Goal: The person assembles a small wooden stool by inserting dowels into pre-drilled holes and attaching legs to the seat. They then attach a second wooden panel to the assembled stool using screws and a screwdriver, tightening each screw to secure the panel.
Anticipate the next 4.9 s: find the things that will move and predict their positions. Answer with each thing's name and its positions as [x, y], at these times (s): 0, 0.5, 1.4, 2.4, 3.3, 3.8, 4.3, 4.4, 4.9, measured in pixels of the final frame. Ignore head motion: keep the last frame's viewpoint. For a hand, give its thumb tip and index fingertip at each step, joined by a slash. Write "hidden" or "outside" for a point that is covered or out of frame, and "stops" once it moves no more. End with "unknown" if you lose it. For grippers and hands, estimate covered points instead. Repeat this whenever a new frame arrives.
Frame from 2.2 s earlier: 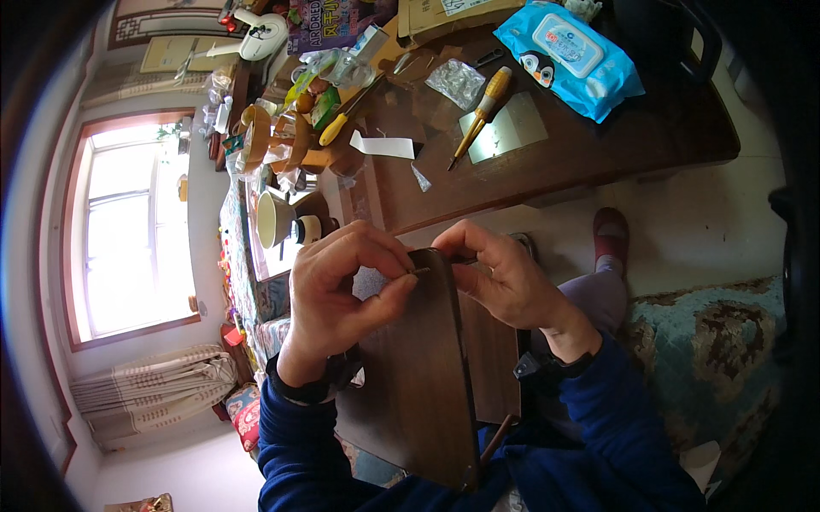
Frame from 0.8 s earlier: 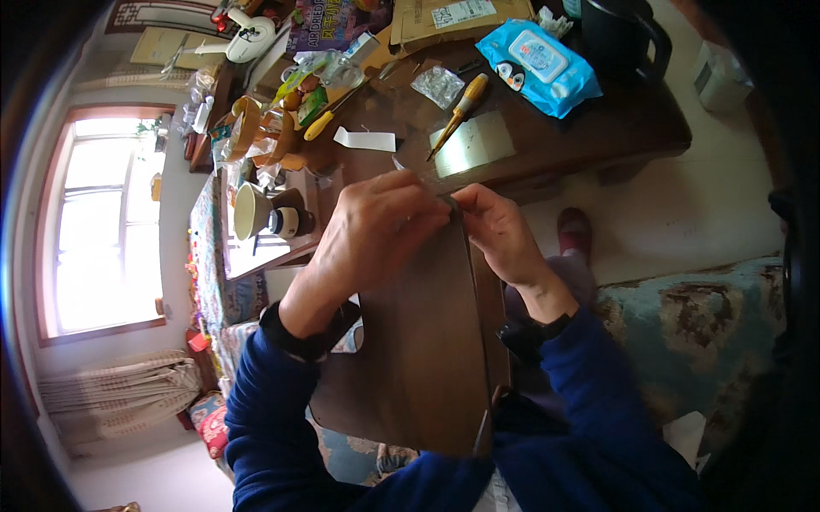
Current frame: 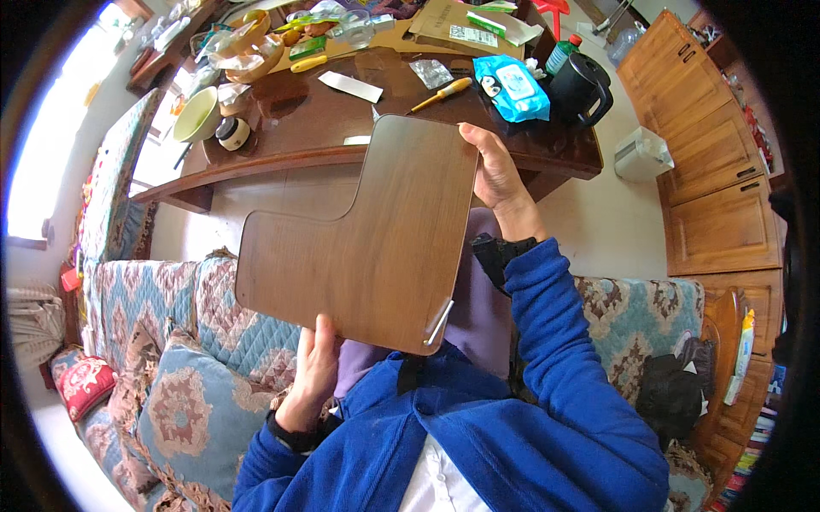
L-shaped tiered wooden stool assembly: [378, 250] [383, 220] [439, 156] [362, 209] [394, 203] [397, 190] [386, 188] [388, 189] [396, 190]
silver hex key: [439, 321] [390, 295] [345, 158] [226, 172] hidden hidden hidden hidden hidden
brass screw: hidden hidden hidden [528, 314] [508, 290] [487, 303] [485, 305] [488, 308] [562, 290]
brass screw: [427, 342] [368, 306] hidden [235, 180] hidden hidden hidden hidden [246, 194]
left hand: [309, 308]/[327, 300] [302, 213]/[324, 209] [375, 155]/[357, 135] [241, 194]/[255, 127] [278, 94]/[266, 106] [264, 103]/[254, 112] [255, 112]/[243, 126] [252, 115]/[241, 127] [238, 192]/[223, 189]
right hand: [469, 124]/[449, 139] [529, 159]/[505, 153] [560, 206]/[546, 199] [556, 281]/[530, 248] [506, 263]/[480, 266] [494, 273]/[471, 265] [494, 269]/[471, 269] [493, 271]/[471, 266] [554, 260]/[522, 247]

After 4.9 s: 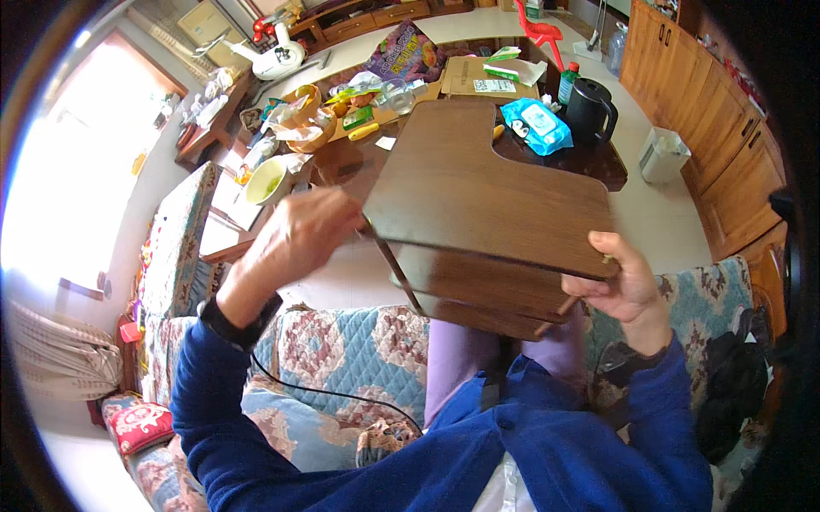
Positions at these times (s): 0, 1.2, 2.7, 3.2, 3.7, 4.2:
L-shaped tiered wooden stool assembly: [477, 211] [474, 258] [518, 254] [515, 245] [512, 245] [483, 257]
silver hex key: hidden [333, 266] [593, 307] hidden hidden hidden
brass screw: [607, 259] [622, 305] [567, 327] [585, 332] [585, 334] hidden
brass screw: [364, 223] [373, 297] [412, 301] [405, 304] [400, 305] [381, 309]
left hand: [357, 221]/[344, 218] [326, 265]/[324, 264] [593, 314]/[588, 308] [564, 336]/[581, 319] [561, 339]/[578, 324] [581, 363]/[593, 350]
right hand: [595, 237]/[572, 235] [612, 282]/[575, 285] [568, 299]/[534, 320] [565, 298]/[531, 319] [567, 300]/[533, 317] [599, 300]/[550, 315]

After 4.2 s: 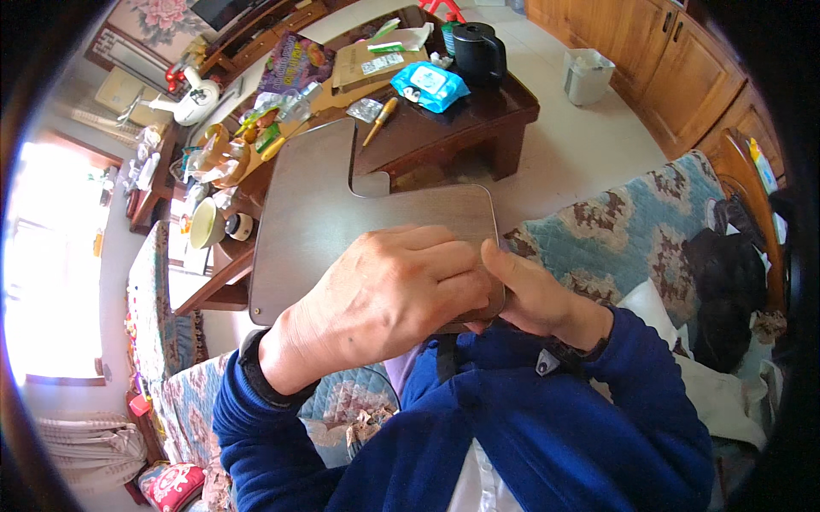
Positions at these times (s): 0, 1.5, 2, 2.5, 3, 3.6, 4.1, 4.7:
silver hex key: hidden [478, 286] [471, 275] [458, 279] [480, 271] [504, 262] [500, 260] [487, 245]
brass screw: hidden [495, 297] [499, 298] [503, 299] [506, 301] [500, 269] [500, 283] [514, 288]
brass screw: [259, 311] [255, 306] [256, 298] [253, 300] [258, 309] [260, 290] [261, 288] [268, 284]
left hand: [465, 314]/[470, 297] [435, 300]/[435, 284] [438, 290]/[435, 278] [436, 295]/[419, 281] [430, 335]/[410, 271] [428, 306]/[398, 252] [429, 309]/[399, 258] [438, 313]/[407, 266]
right hand: [483, 239]/[440, 269] [514, 275]/[492, 251] [519, 284]/[493, 282] [508, 277]/[475, 281] [536, 284]/[516, 271] [510, 268]/[518, 261] [546, 273]/[499, 264] [494, 274]/[504, 264]

